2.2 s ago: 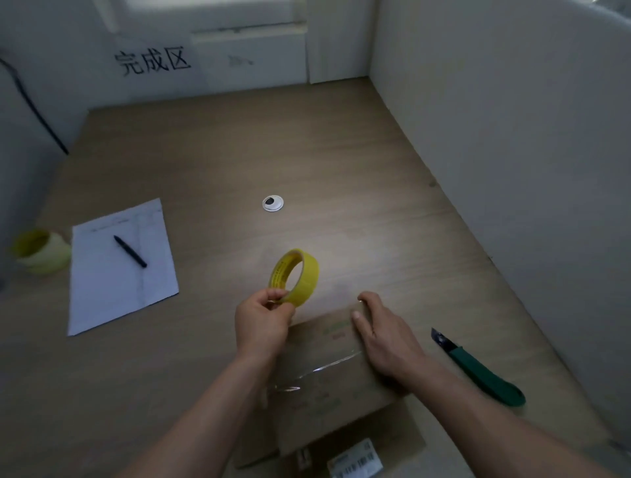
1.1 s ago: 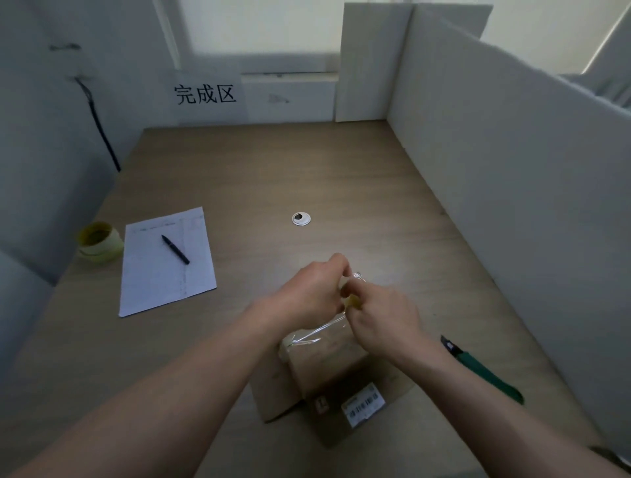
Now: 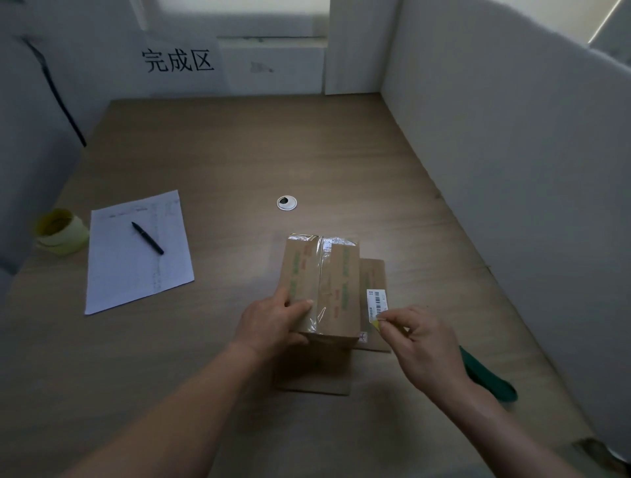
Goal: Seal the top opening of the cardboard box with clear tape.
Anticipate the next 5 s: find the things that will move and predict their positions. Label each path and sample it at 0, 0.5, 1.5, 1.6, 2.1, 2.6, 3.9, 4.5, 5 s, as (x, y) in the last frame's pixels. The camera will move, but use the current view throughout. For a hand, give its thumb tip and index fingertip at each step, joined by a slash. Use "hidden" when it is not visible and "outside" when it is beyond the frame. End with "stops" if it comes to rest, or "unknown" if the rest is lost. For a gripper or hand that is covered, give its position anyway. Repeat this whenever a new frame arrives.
cardboard box with barcode labels: (322, 296) (320, 293) (320, 293) (320, 293) (320, 293) (320, 293) (310, 298) (312, 294) (309, 298)
yellow-core clear tape roll: (378, 324) (360, 362) (391, 354) (386, 344) (375, 329) (372, 328) (371, 331) (383, 321) (391, 312)
left hand: (305, 339)/(306, 300) (346, 357)/(339, 330) (287, 350)/(291, 364) (277, 339)/(282, 352) (264, 323)/(264, 336) (269, 320)/(272, 328) (334, 348)/(334, 310) (376, 337)/(372, 302) (383, 325)/(383, 319)
right hand: (382, 322)/(375, 317) (349, 342)/(342, 345) (375, 364)/(367, 333) (376, 346)/(370, 325) (352, 326)/(360, 304) (352, 329)/(356, 297) (357, 346)/(350, 307) (374, 330)/(376, 315) (381, 327)/(388, 312)

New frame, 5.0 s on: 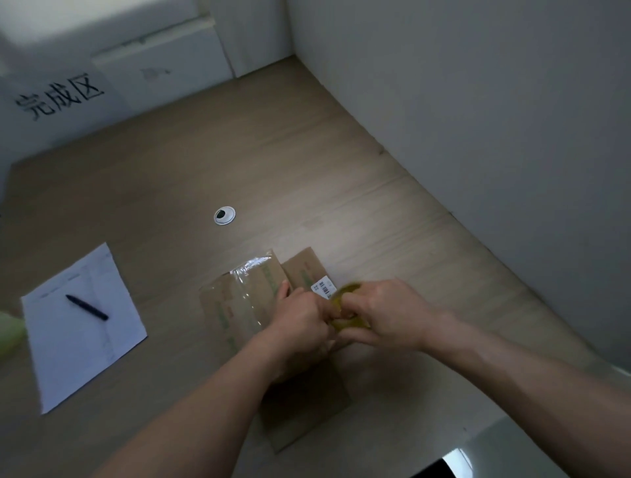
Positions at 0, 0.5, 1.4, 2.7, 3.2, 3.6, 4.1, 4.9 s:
yellow-core clear tape roll: (349, 306) (357, 298) (356, 295) (356, 295) (356, 299) (347, 307) (343, 307) (401, 281)
green utility knife: hidden (439, 337) (360, 364) (399, 351) (424, 373) stops
left hand: (345, 323)/(346, 314) (345, 325)/(341, 316) (346, 322)/(341, 312) (347, 319)/(343, 310) (342, 321)/(331, 320) (320, 322)/(317, 309) (336, 337)/(322, 296) (336, 339)/(323, 298)
right hand: (338, 332)/(344, 309) (446, 353)/(440, 332) (356, 370)/(352, 342) (401, 366)/(404, 334) (345, 328)/(329, 293) (335, 326)/(321, 303) (330, 334)/(338, 324) (392, 305)/(395, 299)

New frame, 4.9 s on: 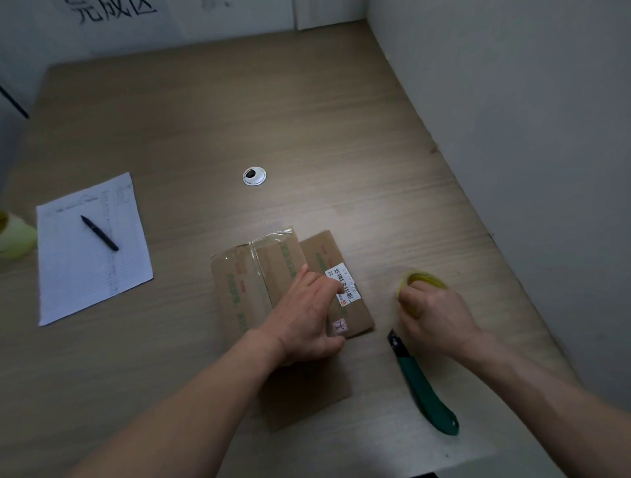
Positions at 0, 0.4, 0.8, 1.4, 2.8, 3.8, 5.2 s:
cardboard box with barcode labels: (273, 299) (272, 298) (258, 308) (255, 308) (260, 301) (259, 286) (304, 188)
left hand: (343, 335)/(340, 290) (344, 328)/(342, 295) (308, 281)/(304, 261) (285, 360)/(262, 316) (294, 362)/(264, 311) (233, 284)/(206, 269) (308, 203)/(265, 192)
right hand: (407, 315)/(413, 311) (413, 308)/(399, 270) (381, 308)/(398, 272) (297, 339)/(306, 291) (289, 338)/(283, 293) (290, 314)/(290, 278) (358, 196)/(350, 200)

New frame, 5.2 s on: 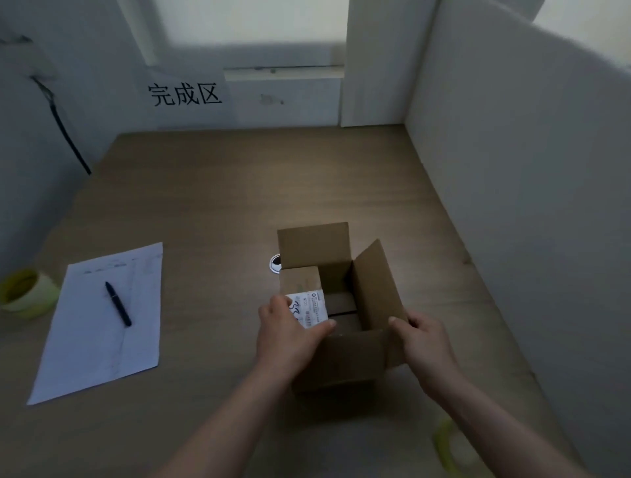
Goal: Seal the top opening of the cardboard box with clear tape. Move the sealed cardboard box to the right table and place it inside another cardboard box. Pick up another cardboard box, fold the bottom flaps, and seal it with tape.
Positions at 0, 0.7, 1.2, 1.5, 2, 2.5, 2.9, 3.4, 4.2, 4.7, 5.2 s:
cardboard box with barcode labels: (333, 310) (376, 259) (413, 217) (423, 212) (421, 218) stops
left hand: (334, 320)/(291, 296) (382, 285)/(339, 258) (390, 225)/(391, 219) (393, 227)/(388, 224) (271, 290)/(278, 305) outside unknown
right hand: (388, 317)/(378, 321) (427, 249)/(420, 259) (469, 222)/(469, 198) (471, 228)/(477, 199) (368, 297)/(360, 272) outside unknown

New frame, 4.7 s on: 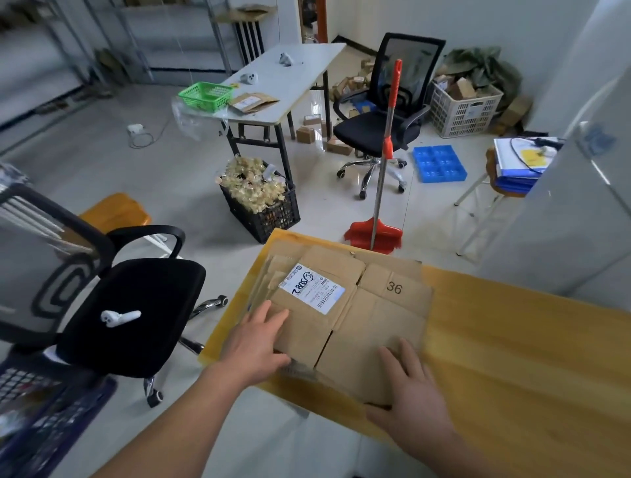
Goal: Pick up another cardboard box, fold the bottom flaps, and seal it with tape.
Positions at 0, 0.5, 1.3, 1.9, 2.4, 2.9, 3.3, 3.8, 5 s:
cardboard box marked 36: (345, 317) (413, 288) outside (621, 399) (616, 395) (630, 404) outside hidden hidden
left hand: (290, 355)/(284, 306) (353, 268)/(361, 259) (607, 344)/(623, 341) outside (607, 359)/(607, 316) outside outside unknown
right hand: (361, 405)/(380, 344) (495, 325)/(501, 299) outside outside outside outside outside unknown

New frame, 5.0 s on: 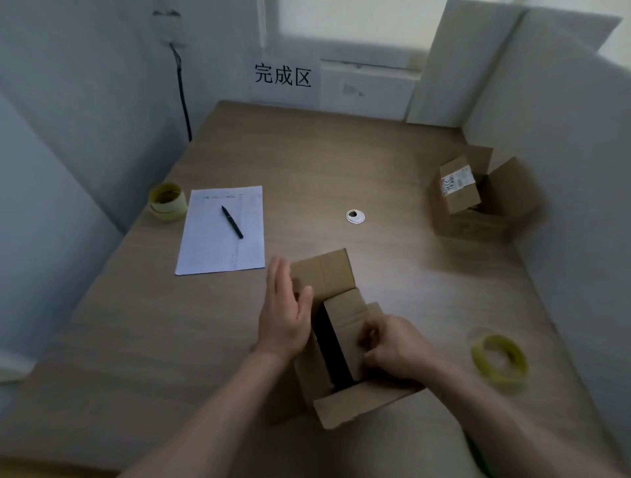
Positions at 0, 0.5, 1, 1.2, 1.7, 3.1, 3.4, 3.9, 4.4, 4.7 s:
yellow-core clear tape roll: (499, 360) (499, 360) (499, 360) (499, 360) (499, 360) (473, 314) (390, 327) (389, 329) (388, 329) (383, 327)
cardboard box marked 36: (337, 340) (340, 336) (341, 342) (343, 340) (366, 335) (375, 337) (368, 348) (371, 352) stops
left hand: (307, 285)/(287, 255) (325, 326)/(268, 280) (300, 300)/(314, 310) (316, 331)/(319, 316) (338, 307)/(339, 293) (401, 381)/(368, 323) (384, 377)/(356, 305) (374, 303)/(382, 301) (378, 308)/(386, 306) (372, 306)/(377, 310)
right hand: (358, 361)/(359, 342) (417, 366)/(377, 336) (366, 342)/(378, 303) (362, 342)/(365, 289) (390, 328)/(392, 305) (486, 318)/(480, 326) (410, 321)/(403, 327) (405, 320)/(400, 328) (401, 318)/(398, 327) (397, 318)/(391, 327)

